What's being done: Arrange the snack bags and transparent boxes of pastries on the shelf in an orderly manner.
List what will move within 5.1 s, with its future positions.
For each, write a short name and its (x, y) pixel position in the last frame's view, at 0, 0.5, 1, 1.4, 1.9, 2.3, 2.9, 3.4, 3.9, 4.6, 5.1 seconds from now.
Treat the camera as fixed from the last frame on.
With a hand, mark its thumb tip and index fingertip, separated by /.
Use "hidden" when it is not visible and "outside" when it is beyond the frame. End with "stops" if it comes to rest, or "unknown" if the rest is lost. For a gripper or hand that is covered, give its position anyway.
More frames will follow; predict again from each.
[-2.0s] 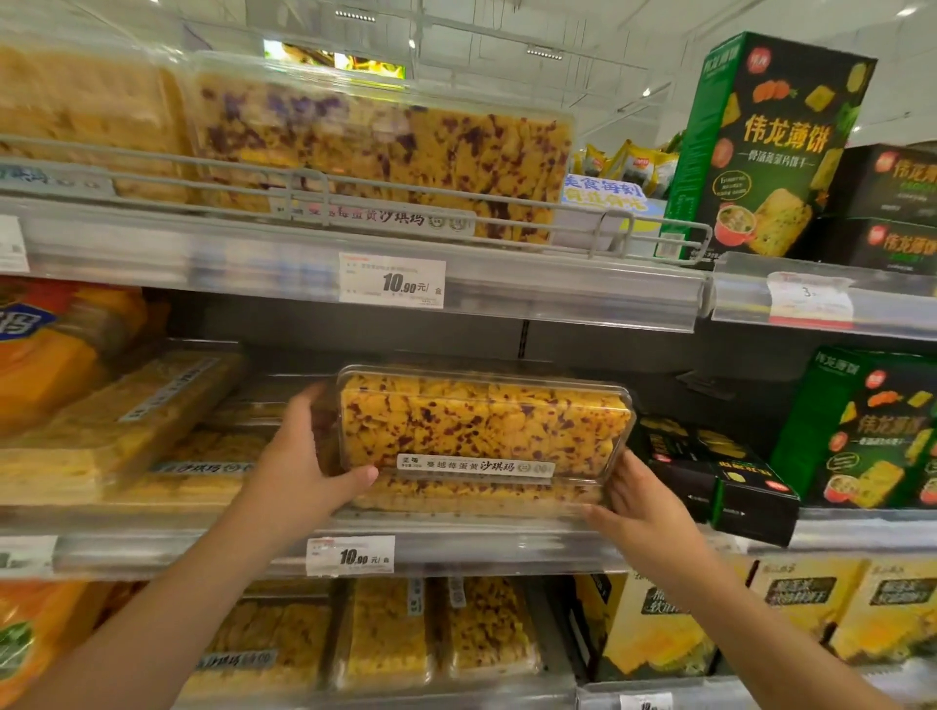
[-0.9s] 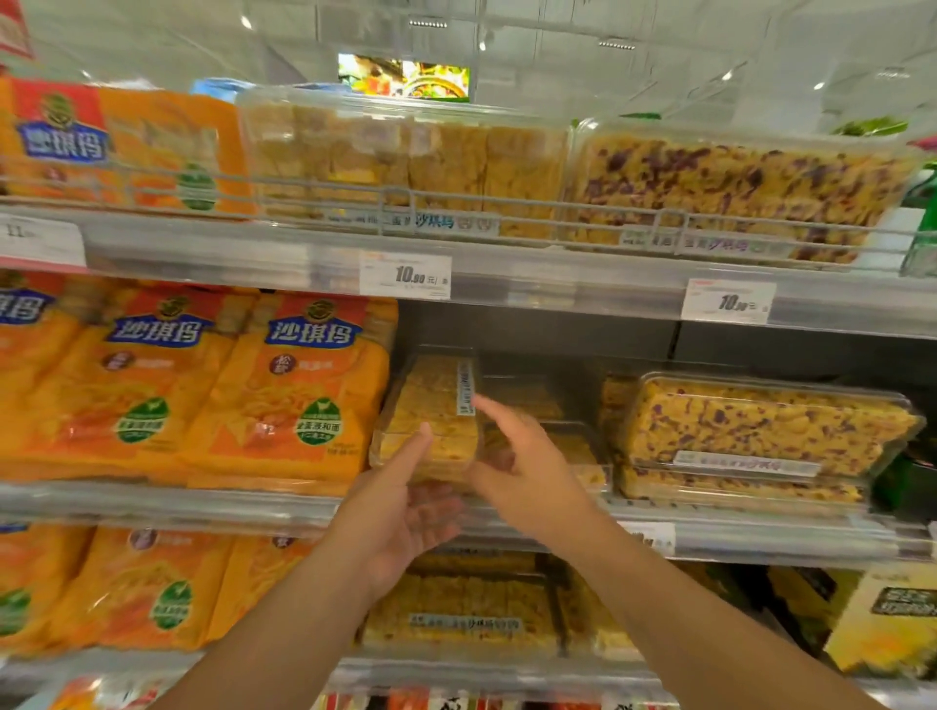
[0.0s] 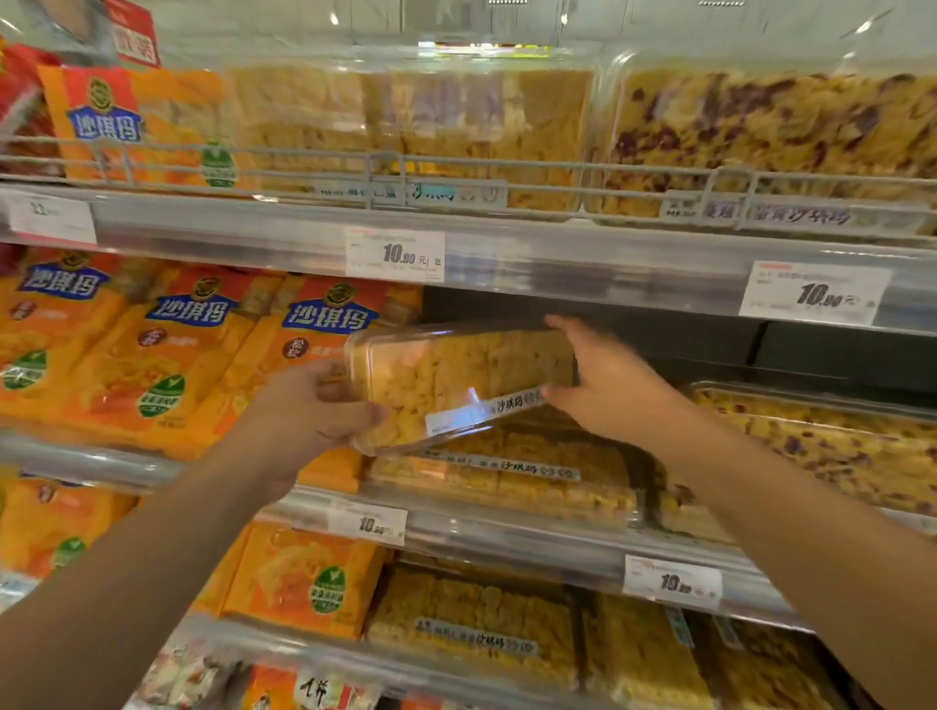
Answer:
clear box of almond pastry: (461, 381) (482, 386) (507, 404) (505, 403) (498, 407) stops
clear box of almond pastry: (644, 651) (644, 651) (644, 651) (644, 651) (644, 651) (644, 651) (644, 651) (644, 651) (644, 651) (646, 647) (591, 655)
left hand: (385, 418)/(384, 378) (357, 389)/(367, 343) (377, 408)/(389, 358) (386, 407)/(389, 354) (379, 412)/(381, 358) (378, 434)/(379, 343) (430, 515)/(436, 468) (523, 596)/(556, 541) outside/(646, 673) (665, 682)/(642, 688) (564, 693)/(556, 694)
right hand: (536, 387)/(542, 309) (559, 373)/(549, 335) (581, 395)/(569, 359) (595, 404)/(567, 351) (599, 412)/(575, 351) (588, 426)/(580, 333) (586, 447)/(583, 340) (799, 654)/(736, 571) (820, 668)/(748, 580) (825, 671)/(749, 582) outside/(742, 623)

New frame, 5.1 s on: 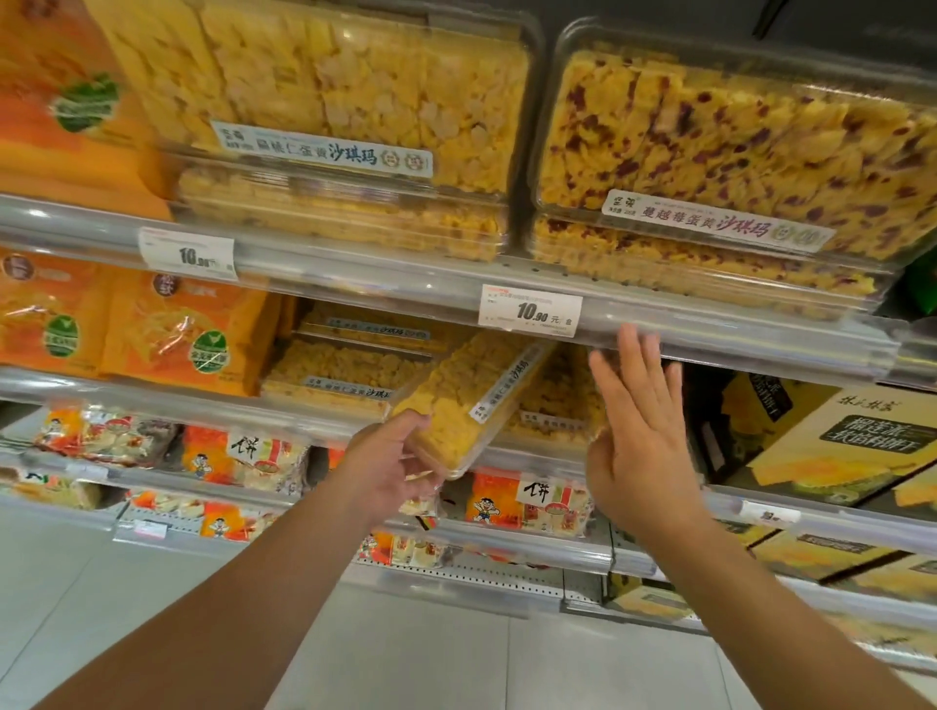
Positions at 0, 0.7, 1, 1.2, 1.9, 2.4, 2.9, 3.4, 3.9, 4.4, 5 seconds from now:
clear box of almond pastry: (468, 398) (348, 402) (361, 361) (350, 344) (346, 346) (337, 347) stops
clear box of cranberry pastry: (616, 407) (616, 407) (616, 407) (616, 407) (616, 407) (616, 407) (616, 407) (616, 407) (616, 407) (654, 422) (616, 393)
left hand: (434, 425)/(431, 428) (248, 393)/(267, 380) (269, 341)/(271, 322) (253, 321)/(252, 296) (254, 338)/(245, 314) (258, 345)/(248, 307) (240, 366)/(203, 330) (413, 431)/(413, 443) (580, 451)/(584, 432) (580, 420)/(587, 402) (506, 380)/(507, 342)
right hand: (612, 427)/(599, 352) (451, 419)/(482, 421) (445, 399)/(468, 376) (422, 374)/(465, 361) (447, 399)/(475, 359) (435, 407)/(467, 365) (435, 423)/(461, 379) (527, 464)/(552, 444) (662, 422)/(645, 438) (690, 452)/(683, 455) (703, 410)/(700, 391)

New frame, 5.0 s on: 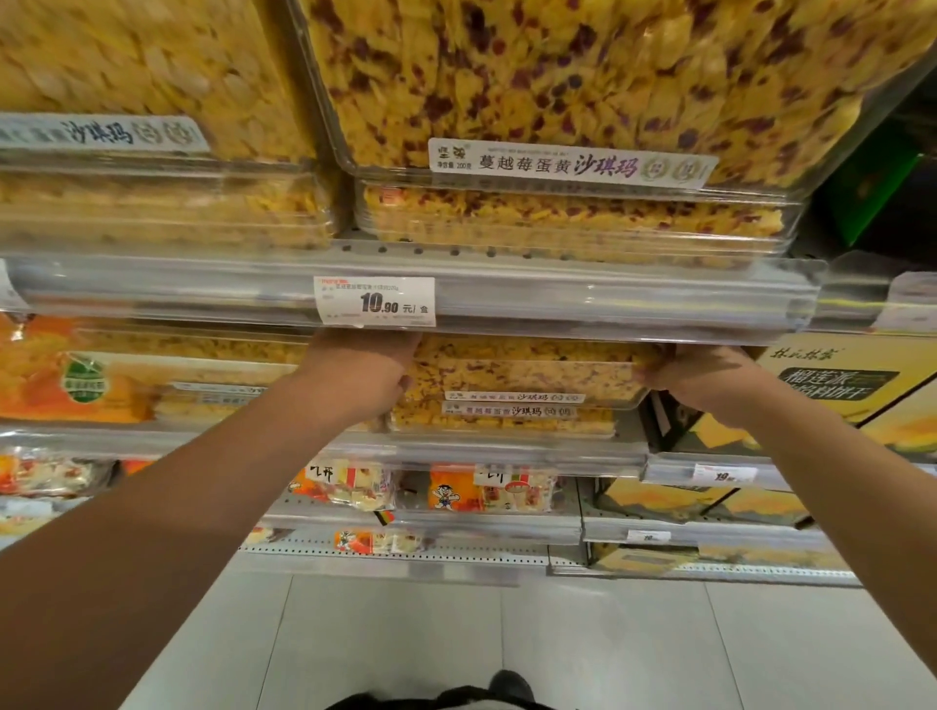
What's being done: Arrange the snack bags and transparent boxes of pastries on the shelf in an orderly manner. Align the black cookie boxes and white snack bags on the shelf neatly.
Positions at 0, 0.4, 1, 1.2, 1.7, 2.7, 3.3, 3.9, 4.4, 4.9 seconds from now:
clear box of cranberry pastry: (524, 373) (517, 371) (506, 376) (507, 376) (500, 381) (592, 397) stops
slim black cookie box: (893, 198) (893, 198) (893, 198) (893, 198) (893, 198) (893, 198) (893, 198) outside (929, 133) outside
left hand: (407, 372)/(406, 329) (398, 358)/(389, 336) (388, 370)/(389, 323) (395, 384)/(396, 309) (390, 376)/(405, 308) (481, 421)/(508, 384) (550, 377)/(580, 306) outside (933, 290)/outside outside
right hand: (631, 378)/(631, 355) (628, 368)/(642, 358) (614, 389)/(617, 347) (611, 399)/(616, 354) (607, 395)/(610, 338) (649, 414)/(666, 340) outside outside outside outside

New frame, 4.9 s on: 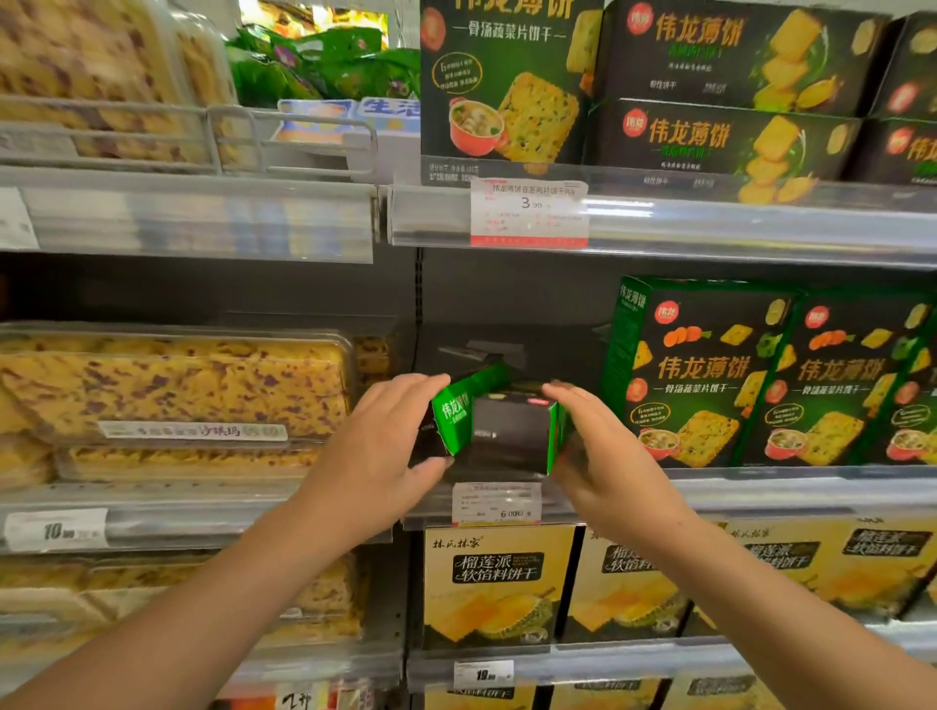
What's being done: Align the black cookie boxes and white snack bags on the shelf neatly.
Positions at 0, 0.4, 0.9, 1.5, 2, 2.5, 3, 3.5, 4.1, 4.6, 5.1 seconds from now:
slim black cookie box: (457, 407) (465, 373) (453, 363) (408, 298) (393, 197) (391, 97) (402, 100) (383, 97) (424, 209) (378, 267) (361, 152)
slim black cookie box: (512, 427) (531, 373) (520, 441) (446, 429) (413, 422) stops
tall green and black cracker box: (505, 88) (505, 88) (505, 88) (505, 88) (505, 88) (505, 88) outside outside outside outside (570, 348)
left hand: (453, 458)/(450, 371) (468, 368)/(476, 276) (446, 369)/(472, 283) (376, 323)/(398, 198) (198, 76)/outside outside outside outside (151, 87)/(188, 43) (137, 188)/(50, 87) (100, 55)/outside
right hand: (546, 462)/(539, 383) (550, 400)/(546, 320) (545, 495)/(528, 416) (472, 477)/(452, 405) (505, 457)/(461, 410) outside outside outside outside unknown

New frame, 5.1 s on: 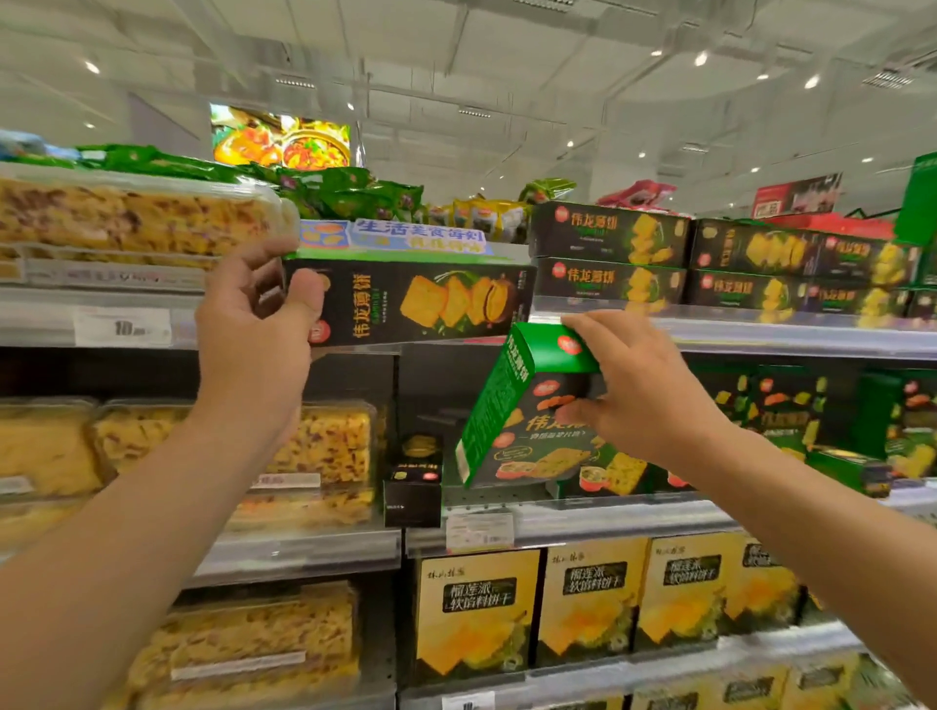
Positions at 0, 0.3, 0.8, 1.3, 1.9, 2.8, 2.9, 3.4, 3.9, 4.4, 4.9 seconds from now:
slim black cookie box: (410, 297) (420, 274) (435, 272) (439, 268) (441, 264) (442, 261) (440, 248) (453, 270) stops
tall green and black cracker box: (530, 407) (510, 419) (494, 422) (503, 430) (504, 428) (506, 417) stops
left hand: (310, 269)/(296, 242) (329, 249)/(319, 223) (348, 247)/(343, 223) (350, 240)/(347, 217) (351, 237)/(348, 212) (358, 233)/(356, 209) (357, 218)/(353, 191) (393, 304)/(356, 248) (388, 302)/(353, 259) (389, 297)/(356, 265) (387, 301)/(352, 255)
right hand: (557, 422)/(567, 321) (525, 430)/(532, 338) (515, 441)/(530, 368) (497, 429)/(501, 360) (504, 385)/(483, 335) (445, 259)/(435, 206) (434, 248)/(425, 205) (446, 268)/(433, 238) (455, 257)/(438, 233) (402, 512)/(384, 445) (409, 505)/(394, 439)

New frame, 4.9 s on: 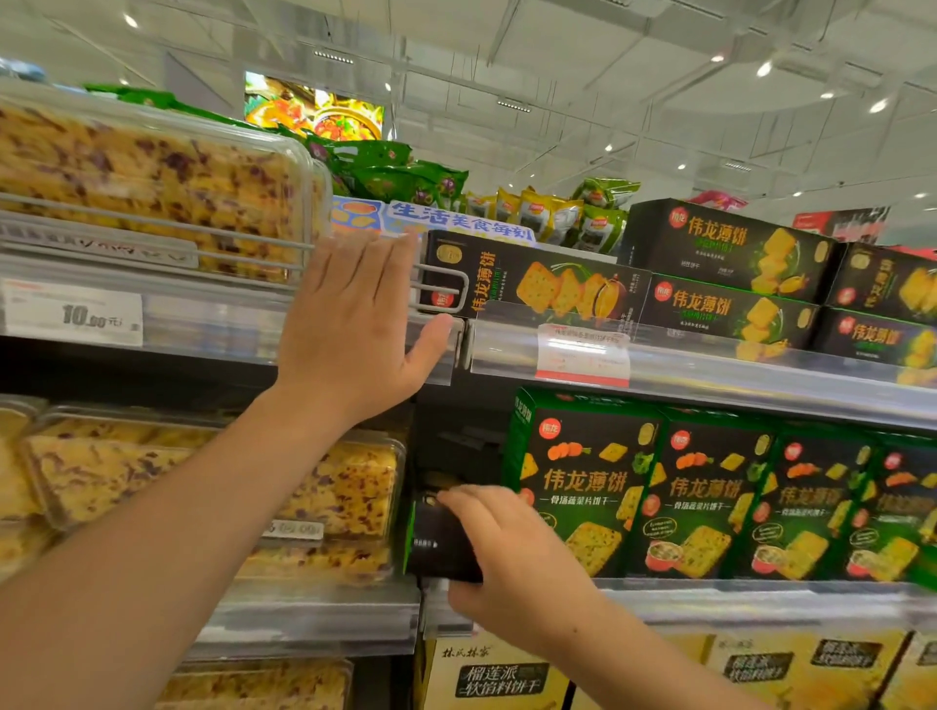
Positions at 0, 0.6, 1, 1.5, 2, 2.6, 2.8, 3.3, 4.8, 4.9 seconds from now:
slim black cookie box: (442, 534) (529, 447) (545, 387) (506, 127) (544, 207) (543, 206) (541, 203) (541, 203) hidden hidden
left hand: (442, 311)/(400, 244) (548, 354)/(566, 277) (463, 278)/(466, 247) (428, 281)/(398, 241) (423, 288)/(398, 255) (419, 286)/(396, 273) (416, 284)/(396, 269) (684, 415)/(701, 350) outside outside
right hand: (439, 584)/(427, 492) (563, 394)/(566, 280) (561, 431)/(553, 324) (538, 147)/(501, 55) (564, 209)/(519, 176) (561, 211)/(529, 181) (572, 212)/(554, 129) (805, 397)/(792, 337) outside outside

